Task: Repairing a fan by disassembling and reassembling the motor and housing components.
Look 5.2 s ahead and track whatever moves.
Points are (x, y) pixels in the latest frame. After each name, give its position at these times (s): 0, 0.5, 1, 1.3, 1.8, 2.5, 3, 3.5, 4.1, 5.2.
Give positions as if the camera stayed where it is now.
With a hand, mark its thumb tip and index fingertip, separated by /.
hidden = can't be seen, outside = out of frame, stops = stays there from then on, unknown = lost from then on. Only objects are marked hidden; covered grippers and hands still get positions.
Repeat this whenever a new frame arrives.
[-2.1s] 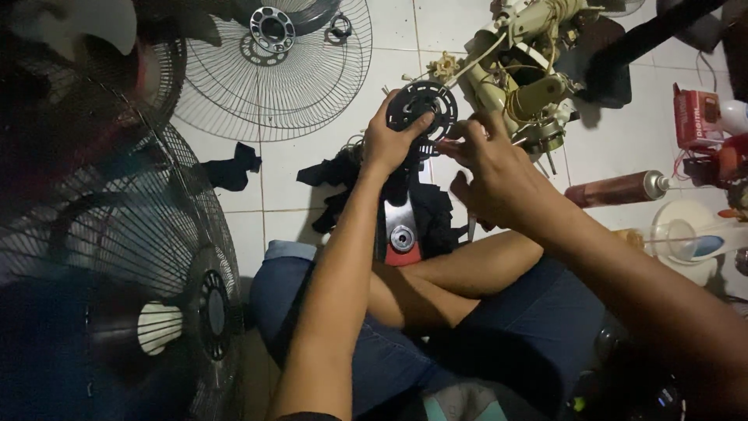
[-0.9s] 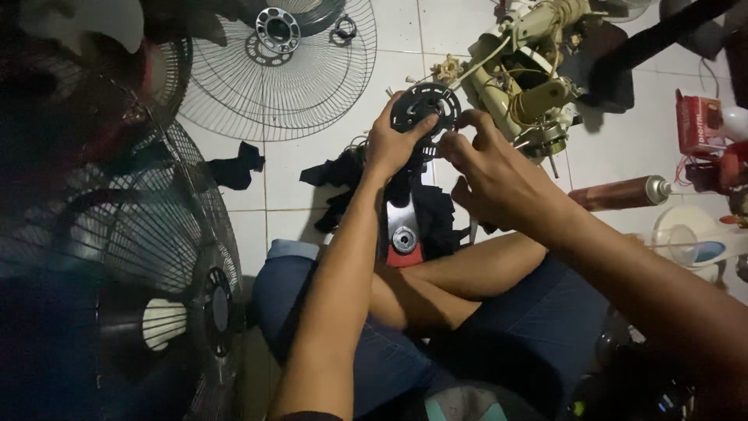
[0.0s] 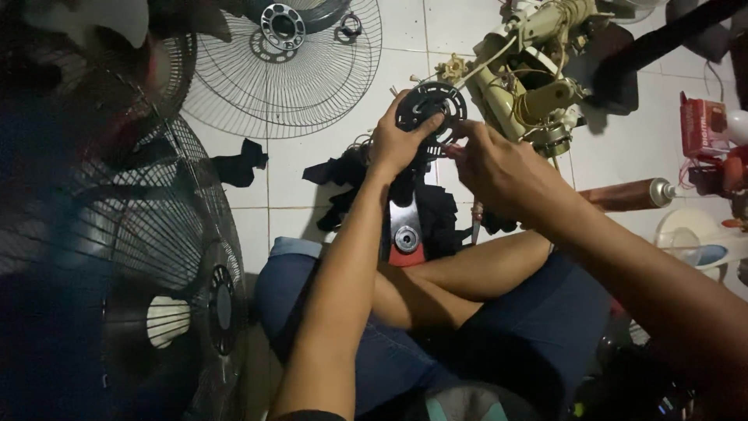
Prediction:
red-handled screwdriver: (452, 151) (450, 148) (452, 151) (452, 146) (450, 147) (448, 151) (453, 150) (449, 152) (475, 139) (450, 128)
left hand: (438, 118)/(415, 94) (436, 118)/(410, 94) (438, 119)/(415, 96) (438, 117)/(414, 94) (437, 121)/(415, 97) (439, 120)/(417, 96) (439, 119)/(416, 95) (440, 120)/(415, 93) (411, 116)/(412, 92) (409, 114)/(410, 91)
right hand: (457, 163)/(457, 136) (457, 178)/(463, 154) (454, 175)/(461, 154) (455, 161)/(464, 134) (438, 168)/(445, 125) (464, 183)/(457, 162) (447, 173)/(452, 131) (468, 182)/(455, 149) (482, 149)/(485, 135) (453, 142)/(455, 120)

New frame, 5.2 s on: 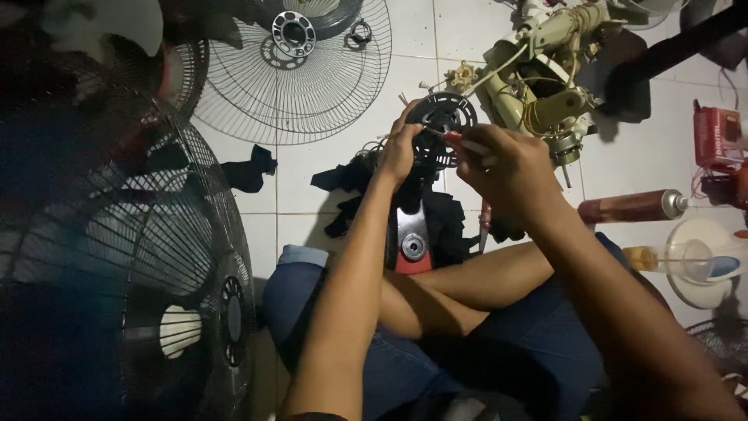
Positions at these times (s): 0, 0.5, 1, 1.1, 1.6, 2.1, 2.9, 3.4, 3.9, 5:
red-handled screwdriver: (460, 141) (455, 137) (456, 143) (447, 147) (440, 138) (440, 139) (449, 131) (450, 137) (446, 132) (451, 136)
right hand: (463, 155)/(466, 134) (462, 161)/(465, 139) (450, 163)/(462, 140) (472, 173)/(456, 137) (455, 167)/(452, 142) (441, 166)/(446, 137) (450, 163)/(462, 121) (452, 174)/(459, 144) (452, 153)/(457, 134) (454, 160)/(452, 147)

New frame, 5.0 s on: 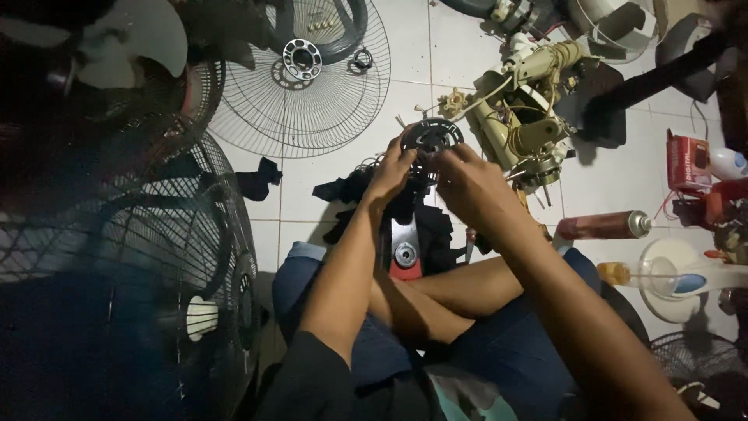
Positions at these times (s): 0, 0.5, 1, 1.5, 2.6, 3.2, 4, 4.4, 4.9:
red-handled screwdriver: (435, 157) (431, 156) (431, 157) (441, 157) (466, 186) (456, 182) stops
left hand: (417, 148)/(414, 124) (413, 150)/(413, 125) (419, 147)/(420, 127) (415, 152)/(413, 132) (422, 161)/(408, 127) (424, 161)/(411, 131) (418, 165)/(410, 144) stops
right hand: (437, 178)/(435, 166) (436, 179)/(441, 143) (424, 174)/(432, 140) (438, 173)/(447, 153) (464, 192)/(467, 185) (456, 195)/(451, 187) (463, 202)/(455, 187) (463, 199)/(459, 178) (460, 198)/(460, 177)

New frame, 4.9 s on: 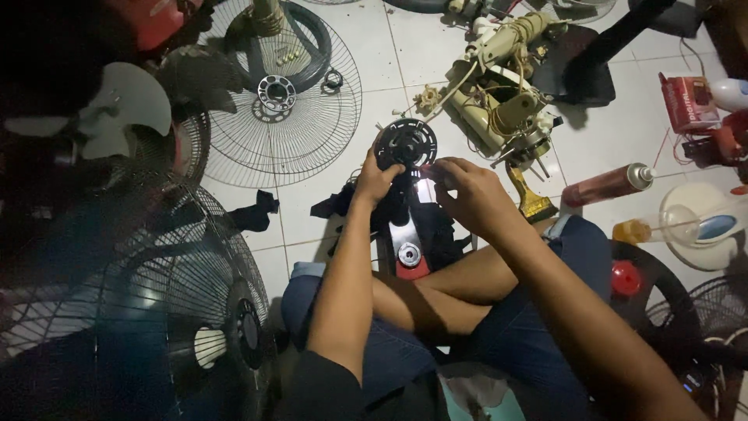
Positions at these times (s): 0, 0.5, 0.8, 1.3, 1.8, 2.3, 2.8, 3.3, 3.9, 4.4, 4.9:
red-handled screwdriver: (428, 172) (427, 172) (428, 172) (426, 178) (427, 172) (424, 171) (426, 170) (430, 171) (460, 156) (453, 153) (451, 153)
left hand: (403, 167)/(389, 141) (405, 167)/(388, 141) (406, 166)/(389, 138) (409, 166)/(391, 140) (407, 165)/(388, 137) (406, 162)/(386, 136) (403, 165)/(387, 133) (408, 152)/(387, 130) stops
right hand: (436, 187)/(431, 168) (436, 186)/(432, 172) (438, 186)/(431, 174) (426, 199)/(428, 174) (433, 179)/(436, 158) (426, 184)/(431, 173) (431, 193)/(425, 171) (433, 191)/(432, 162) (463, 170)/(465, 153) (458, 164)/(457, 156) (444, 164)/(457, 148)

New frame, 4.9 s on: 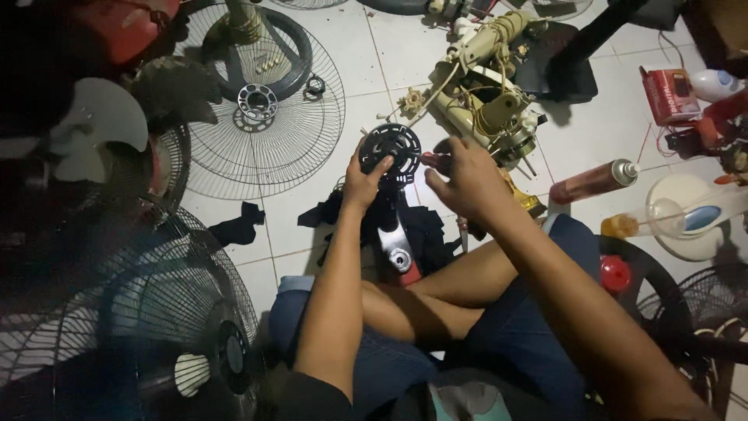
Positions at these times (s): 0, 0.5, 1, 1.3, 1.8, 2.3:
right hand: (429, 171)/(441, 154) (429, 165)/(433, 143) (430, 167)/(426, 142) (431, 173)/(429, 154) (436, 164)/(436, 138) (433, 175)/(431, 142)

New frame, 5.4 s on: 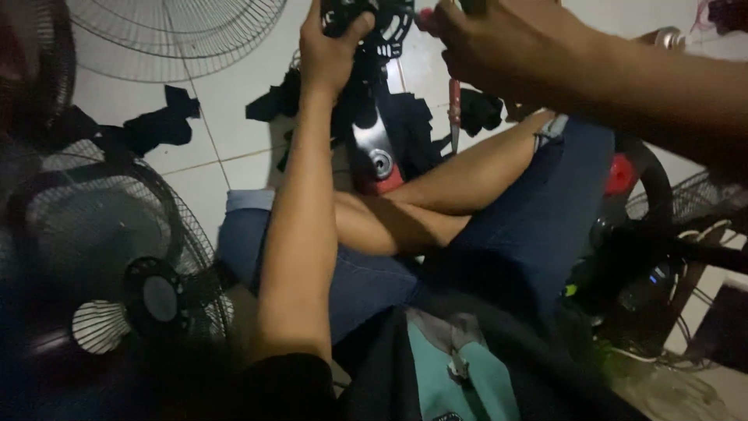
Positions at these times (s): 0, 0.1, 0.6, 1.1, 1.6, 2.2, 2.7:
black fan motor housing with stand: (367, 88) (366, 85) (372, 92) (371, 91) (369, 94) (373, 58) (392, 62)
red-handled screwdriver: (429, 19) (431, 24) (434, 27) (560, 120) (573, 155) (574, 184) (557, 175)
left hand: (371, 16)/outside (373, 19)/outside (379, 24)/outside (380, 19)/outside (368, 52)/(321, 23) (393, 113)/(360, 88) (377, 124)/(351, 91)
right hand: (450, 38)/(450, 9) (451, 62)/(445, 15) (438, 32)/(467, 52) (560, 142)/(570, 120) (576, 164)/(572, 158) (570, 195)/(570, 181) (561, 196)/(560, 179)

